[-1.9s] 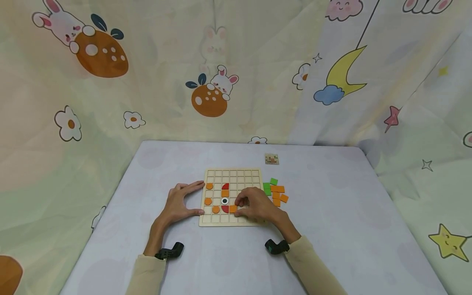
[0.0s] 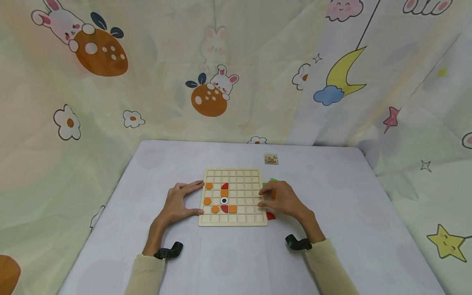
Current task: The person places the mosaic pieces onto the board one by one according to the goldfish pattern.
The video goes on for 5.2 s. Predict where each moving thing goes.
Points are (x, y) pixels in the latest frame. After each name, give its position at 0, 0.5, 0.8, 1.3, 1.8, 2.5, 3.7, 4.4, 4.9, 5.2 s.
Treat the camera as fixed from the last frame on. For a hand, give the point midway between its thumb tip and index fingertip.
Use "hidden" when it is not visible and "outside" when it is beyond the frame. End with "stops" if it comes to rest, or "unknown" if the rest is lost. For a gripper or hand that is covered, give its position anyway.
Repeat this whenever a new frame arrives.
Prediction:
right hand: (261, 202) (269, 201) (273, 200) (280, 200) (284, 200) (288, 200) stops

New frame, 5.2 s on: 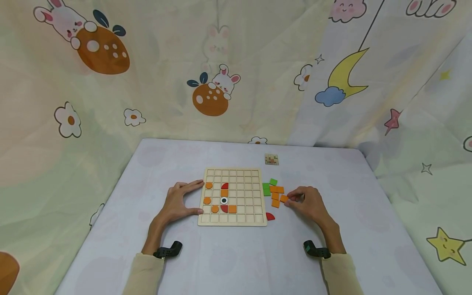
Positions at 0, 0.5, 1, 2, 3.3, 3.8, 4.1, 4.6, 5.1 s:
orange square tile: (284, 199) (282, 199) (278, 198) (263, 200) (244, 200) (238, 201) (235, 200) stops
right hand: (288, 201) (286, 202) (283, 201) (267, 204) (248, 202) (241, 203) (239, 203) stops

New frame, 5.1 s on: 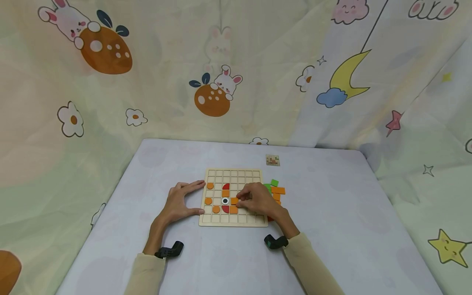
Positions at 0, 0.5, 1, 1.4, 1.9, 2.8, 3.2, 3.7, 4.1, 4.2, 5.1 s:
right hand: (238, 203) (238, 202) (238, 202) (247, 199) (262, 196) (282, 192) (286, 191) stops

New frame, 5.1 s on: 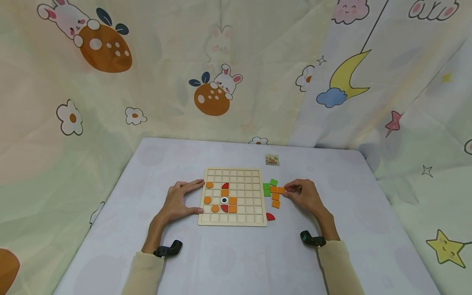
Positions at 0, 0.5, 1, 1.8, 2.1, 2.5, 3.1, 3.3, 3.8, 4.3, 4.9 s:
orange square tile: (281, 190) (282, 190) (280, 189) (272, 188) (269, 188) (262, 189) (254, 192) (251, 192) (244, 193) (239, 193) (235, 193)
right hand: (286, 193) (287, 192) (285, 190) (276, 189) (273, 191) (266, 191) (258, 194) (256, 193) (248, 194) (242, 195) (239, 195)

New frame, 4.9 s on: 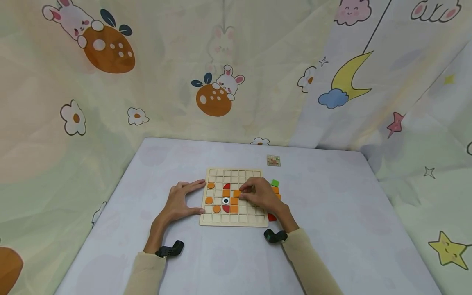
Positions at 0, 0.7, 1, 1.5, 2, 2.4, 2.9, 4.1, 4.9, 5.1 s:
right hand: (241, 195) (240, 195) (239, 195) (239, 194) (241, 194) (252, 192) (263, 194) (282, 208) stops

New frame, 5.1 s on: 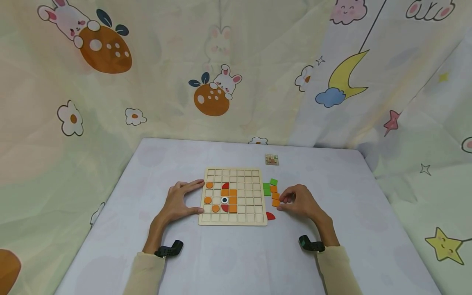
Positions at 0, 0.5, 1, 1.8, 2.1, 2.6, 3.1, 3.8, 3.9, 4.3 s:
orange square tile: (276, 203) (277, 203) (277, 204) (276, 203) (274, 203) (271, 203) (267, 204) (261, 206) (261, 207) (256, 208)
right hand: (281, 206) (281, 206) (282, 206) (280, 206) (279, 205) (276, 206) (272, 207) (265, 209) (265, 209) (260, 211)

